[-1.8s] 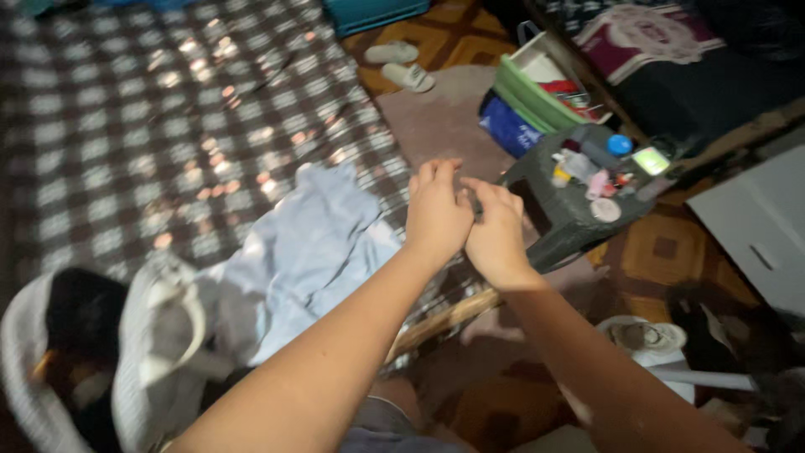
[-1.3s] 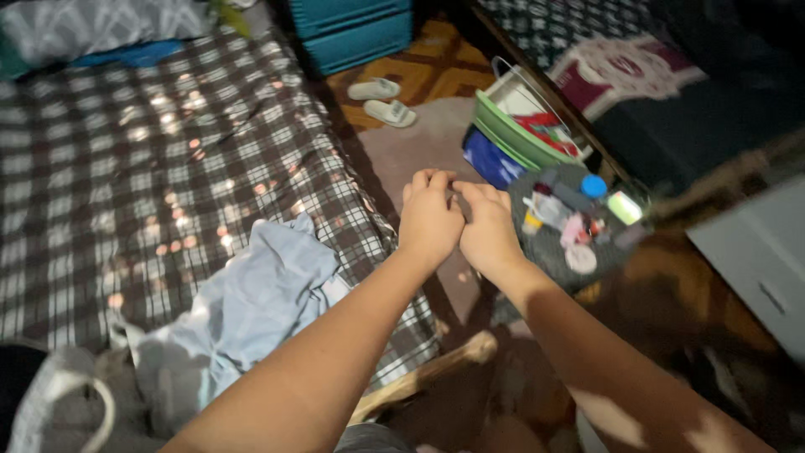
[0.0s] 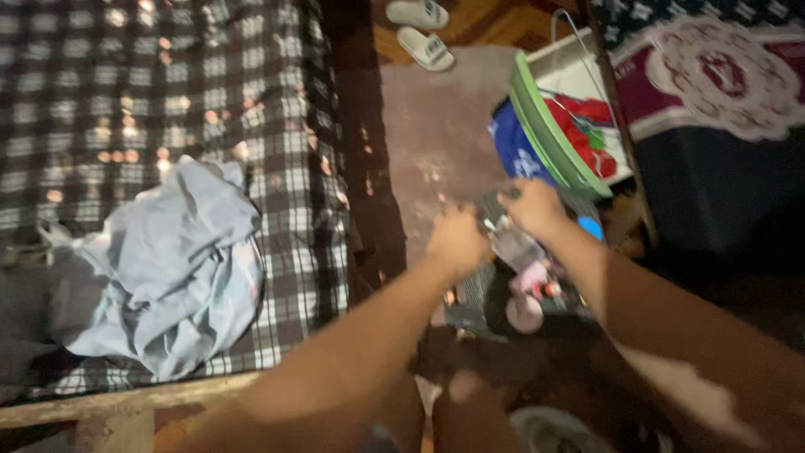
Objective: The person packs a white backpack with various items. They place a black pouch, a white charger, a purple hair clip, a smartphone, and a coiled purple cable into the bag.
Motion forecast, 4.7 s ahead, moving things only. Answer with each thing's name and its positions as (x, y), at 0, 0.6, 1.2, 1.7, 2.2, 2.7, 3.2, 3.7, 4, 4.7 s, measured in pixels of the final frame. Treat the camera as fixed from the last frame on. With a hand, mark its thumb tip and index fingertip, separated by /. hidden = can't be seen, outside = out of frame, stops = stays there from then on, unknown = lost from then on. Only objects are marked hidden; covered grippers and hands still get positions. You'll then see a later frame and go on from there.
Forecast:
gray and purple handheld fan: (513, 205) (517, 212) (510, 116) (271, 175) outside outside outside outside outside (4, 282)
white backpack: (23, 315) (23, 315) (23, 315) (23, 315) (23, 315) outside outside (57, 279) (67, 271) (33, 287)
left hand: (492, 235)/(475, 216) (509, 237)/(507, 221) (548, 172)/(481, 138) (223, 214)/(296, 208) outside outside outside outside outside outside
right hand: (498, 198)/(505, 190) (520, 217)/(524, 191) (522, 97)/(524, 64) (262, 203)/(262, 212) outside outside outside outside outside outside

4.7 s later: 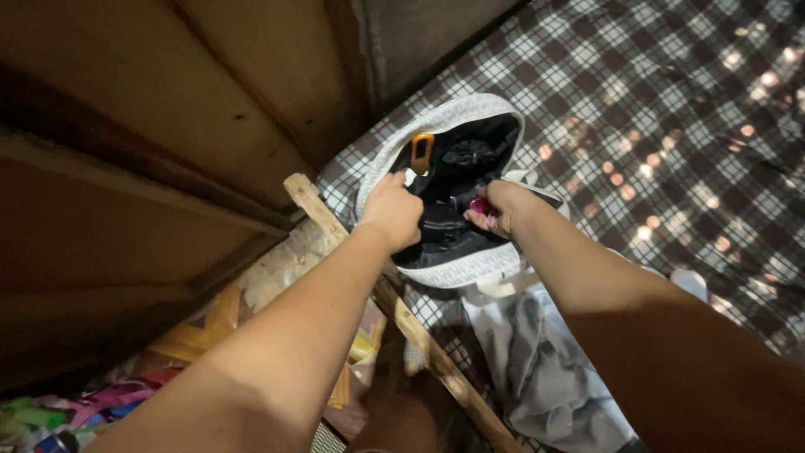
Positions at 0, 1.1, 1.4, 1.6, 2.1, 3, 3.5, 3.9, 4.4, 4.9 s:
left hand: (409, 234)/(403, 222) (478, 202)/(484, 199) (626, 240)/(620, 230) (789, 355)/(777, 337) outside outside outside outside outside unknown
right hand: (479, 189)/(473, 198) (493, 183)/(488, 178) (624, 236)/(611, 221) (777, 349)/(759, 319) outside outside outside outside outside unknown

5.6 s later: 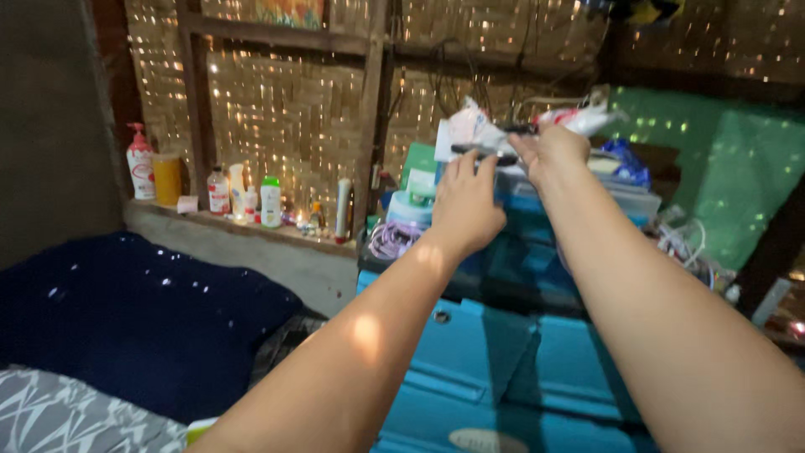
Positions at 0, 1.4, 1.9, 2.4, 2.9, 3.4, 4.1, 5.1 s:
black smartphone: (518, 130) (508, 119) (531, 123) (391, 309) outside hidden hidden hidden
left hand: (496, 206)/(493, 155) (506, 186)/(492, 151) (532, 168)/(512, 142) (397, 286)/(349, 283) outside unknown
right hand: (545, 122)/(546, 123) (542, 138)/(521, 134) (534, 167)/(536, 144) (444, 374)/(437, 327) outside unknown

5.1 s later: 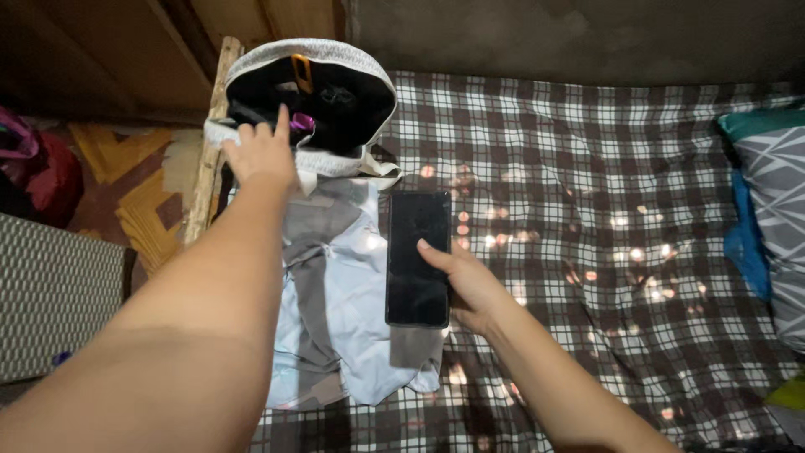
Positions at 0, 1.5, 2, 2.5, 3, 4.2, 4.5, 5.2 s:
white backpack: (306, 120) (468, 274) (463, 280) (461, 282) (467, 276) (451, 264) (436, 264) (436, 264)
black smartphone: (419, 258) (512, 307) (533, 321) (443, 299) hidden hidden hidden hidden
left hand: (283, 161)/(279, 121) (470, 357)/(482, 339) (468, 394)/(474, 370) (461, 400)/(462, 363) (447, 388)/(448, 344) (497, 369)/(509, 326) (691, 375)/(692, 357) outside
right hand: (420, 243)/(408, 244) (526, 301)/(522, 308) (538, 308)/(548, 330) (450, 300)/(463, 311) (413, 278)/(413, 286) (505, 299)/(498, 296) (647, 349)/(622, 346) outside

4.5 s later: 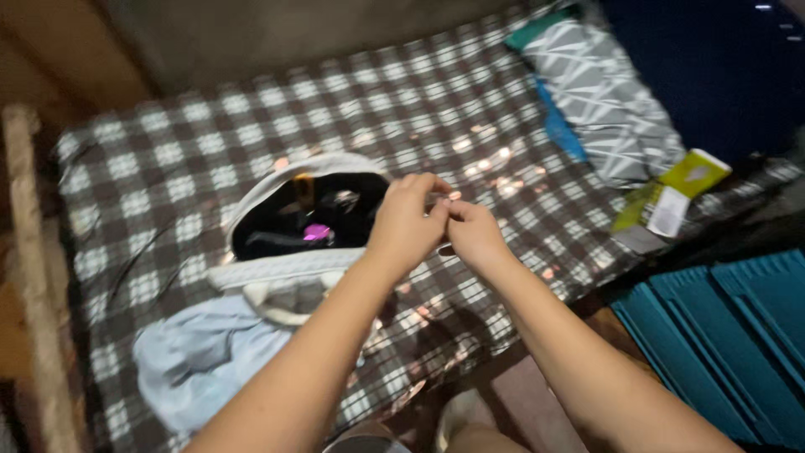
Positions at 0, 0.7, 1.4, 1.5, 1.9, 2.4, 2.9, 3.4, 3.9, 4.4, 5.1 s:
purple earphone cable: hidden outside outside outside outside outside outside outside outside (641, 193) outside
left hand: (444, 203)/(443, 192) outside outside outside outside outside outside outside (638, 149)/(634, 140) (482, 155)/(482, 143) (588, 182)/(527, 182)
right hand: (441, 210)/(430, 218) outside outside outside outside outside outside outside outside (586, 225)/(572, 210) (656, 176)/(641, 186)

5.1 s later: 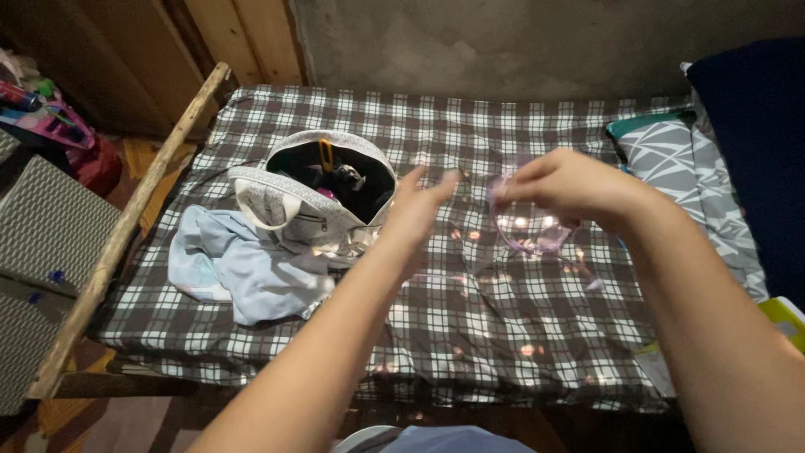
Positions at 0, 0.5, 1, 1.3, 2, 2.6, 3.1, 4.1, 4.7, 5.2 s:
purple earphone cable: (526, 214) (508, 202) (515, 169) (518, 177) (552, 153) (543, 172) (488, 194) (482, 187) (458, 163) (451, 128)
left hand: (453, 175)/(430, 174) (477, 154)/(471, 194) (410, 135)/(413, 160) (417, 132)/(432, 148) (473, 121)/(462, 174) (462, 178)/(478, 204) (375, 131)/(399, 136) (478, 147)/(496, 171) (449, 115)/(477, 142) (376, 99)/(460, 97)
right hand: (500, 183)/(501, 198) (640, 132)/(644, 160) (651, 178)/(645, 200) (614, 203)/(626, 196) (646, 136)/(647, 160) (640, 139)/(619, 138) (541, 221)/(531, 225) (507, 190)/(505, 218) (502, 205)/(500, 229) (482, 239)/(491, 258)

